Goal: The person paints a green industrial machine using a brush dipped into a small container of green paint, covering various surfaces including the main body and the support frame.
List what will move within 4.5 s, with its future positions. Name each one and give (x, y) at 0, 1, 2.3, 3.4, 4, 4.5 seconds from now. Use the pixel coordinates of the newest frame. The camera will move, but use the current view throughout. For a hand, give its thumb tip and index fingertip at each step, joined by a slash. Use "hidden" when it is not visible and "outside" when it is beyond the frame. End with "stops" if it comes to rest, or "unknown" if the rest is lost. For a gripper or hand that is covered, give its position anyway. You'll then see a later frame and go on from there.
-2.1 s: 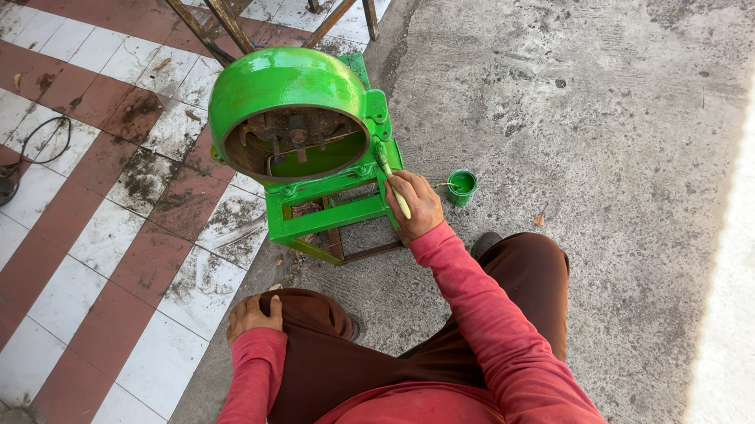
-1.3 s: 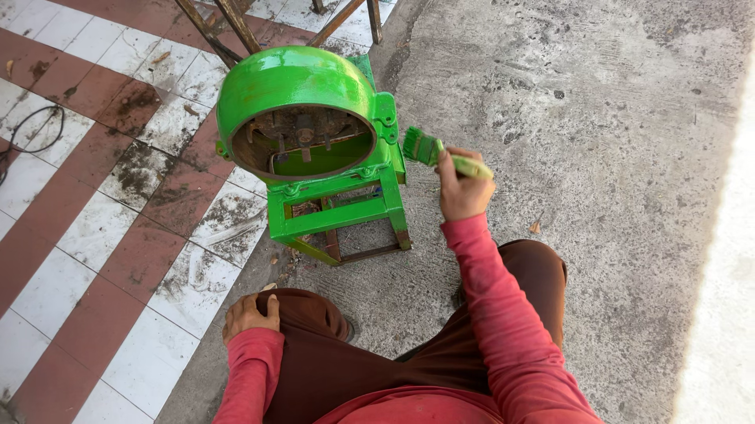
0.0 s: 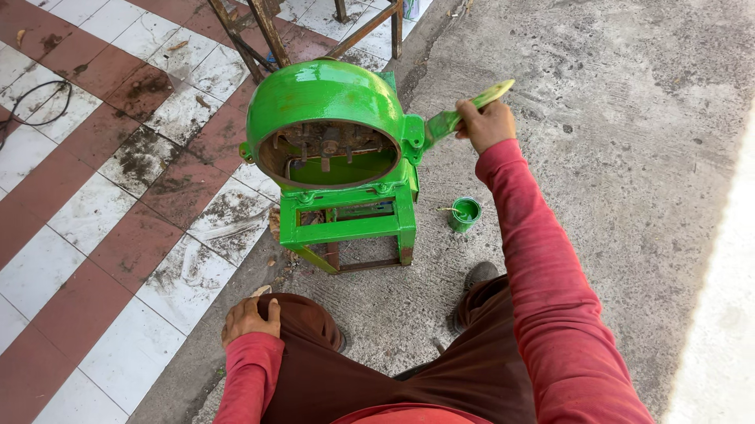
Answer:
paintbrush with pale yellow-green handle: (467, 111) (496, 131) (477, 170) (502, 142) (441, 82) (396, 66)
left hand: (273, 303)/(256, 300) (274, 302)/(256, 299) (353, 326)/(341, 298) (289, 306)/(252, 304) stops
right hand: (465, 103)/(464, 111) (504, 124)/(496, 132) (483, 169)/(481, 161) (500, 138)/(497, 137) (426, 67)/(439, 70) (386, 52)/(402, 58)

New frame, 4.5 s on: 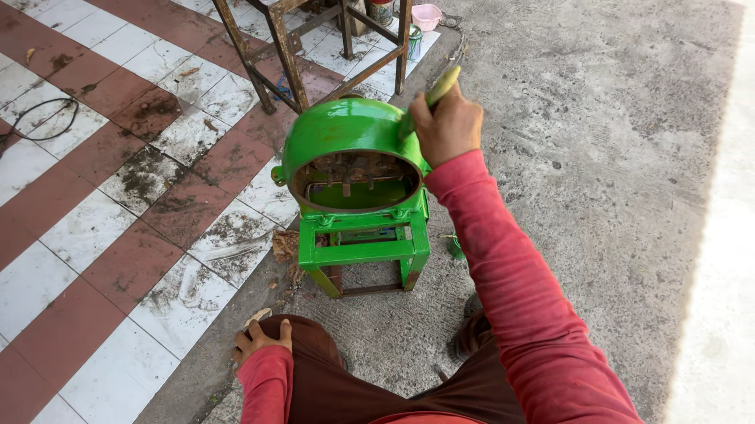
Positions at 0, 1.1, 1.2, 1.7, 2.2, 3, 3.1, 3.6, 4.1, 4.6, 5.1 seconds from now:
paintbrush with pale yellow-green handle: (428, 101) (341, 67) (360, 59) (427, 76) (337, 46) (344, 38) (384, 58) (366, 48) (488, 109) (507, 215) (469, 248)
left hand: (287, 322)/(251, 320) (284, 321)/(251, 320) (285, 320)/(252, 320) (284, 322)/(253, 319) (286, 323)/(254, 322) (285, 323)/(255, 323) (285, 323)/(255, 324) (285, 324)/(253, 323) (277, 332)/(243, 332) (260, 339)/(214, 342) (245, 348)/(208, 350)
right hand: (421, 89)/(434, 95) (328, 66)/(342, 76) (339, 56)/(355, 60) (414, 65)/(422, 77) (336, 47)/(349, 55) (340, 39)/(354, 46) (379, 45)/(391, 55) (365, 49)/(378, 54) (489, 98)/(485, 107) (509, 210)/(508, 212) (469, 243)/(472, 246)

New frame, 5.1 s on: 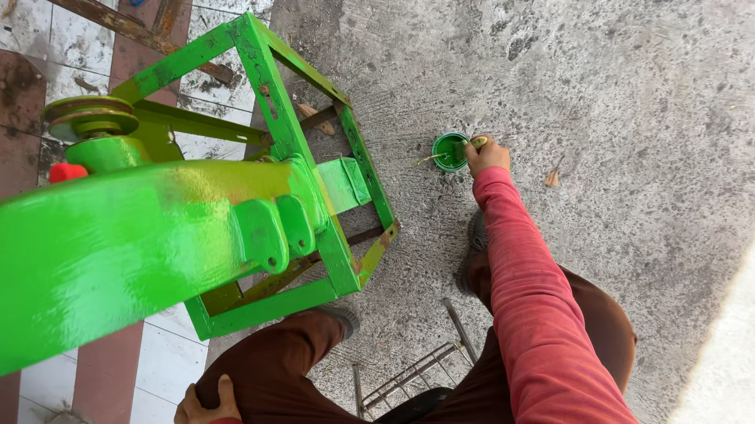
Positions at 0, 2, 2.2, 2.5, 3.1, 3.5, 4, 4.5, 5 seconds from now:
paintbrush with pale yellow-green handle: (470, 146) (482, 167) (487, 172) (484, 174) (384, 128) outside outside (101, 42) outside
right hand: (467, 141)/(475, 140) (509, 177)/(493, 174) (500, 177)/(486, 172) (503, 167)/(487, 165) (387, 123)/(376, 110) outside outside (62, 31)/outside outside

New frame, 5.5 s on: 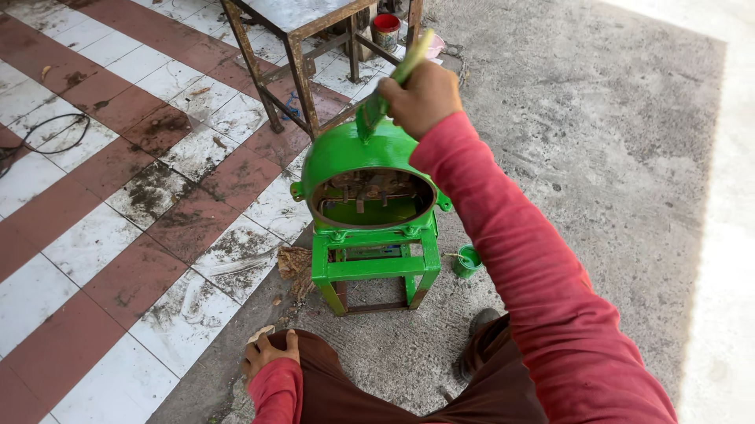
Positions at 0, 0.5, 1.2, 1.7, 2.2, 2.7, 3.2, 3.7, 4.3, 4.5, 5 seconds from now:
paintbrush with pale yellow-green handle: (394, 82) (488, 127) (502, 141) (373, 101) (341, 100) (336, 108) (339, 111) (355, 107) (341, 112) (349, 111) (361, 106)
right hand: (388, 85)/(398, 93) (477, 122)/(481, 128) (489, 133)/(491, 132) (359, 104)/(370, 102) (334, 110)/(340, 107) (329, 115)/(336, 113) (327, 121)/(337, 119) (343, 114)/(351, 110) (326, 118)/(336, 116) (334, 122)/(343, 119) (348, 117)/(357, 115)

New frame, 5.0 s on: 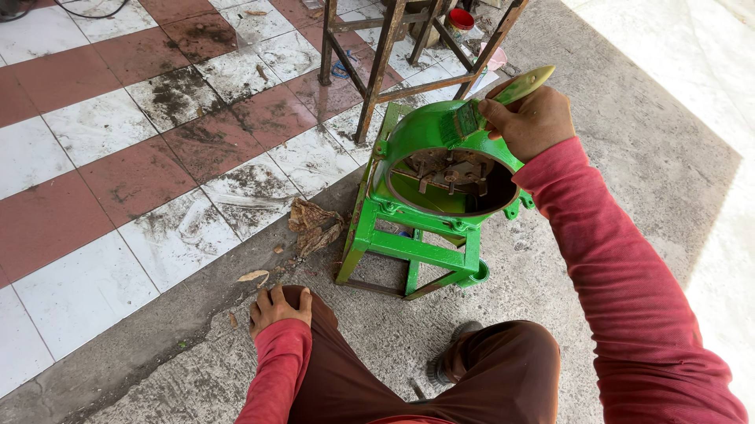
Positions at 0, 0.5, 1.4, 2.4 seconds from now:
paintbrush with pale yellow-green handle: (501, 100) (539, 106) (506, 108) (601, 155)
right hand: (485, 106)/(489, 107) (525, 110)/(525, 109) (488, 120)/(488, 111) (590, 166)/(587, 154)

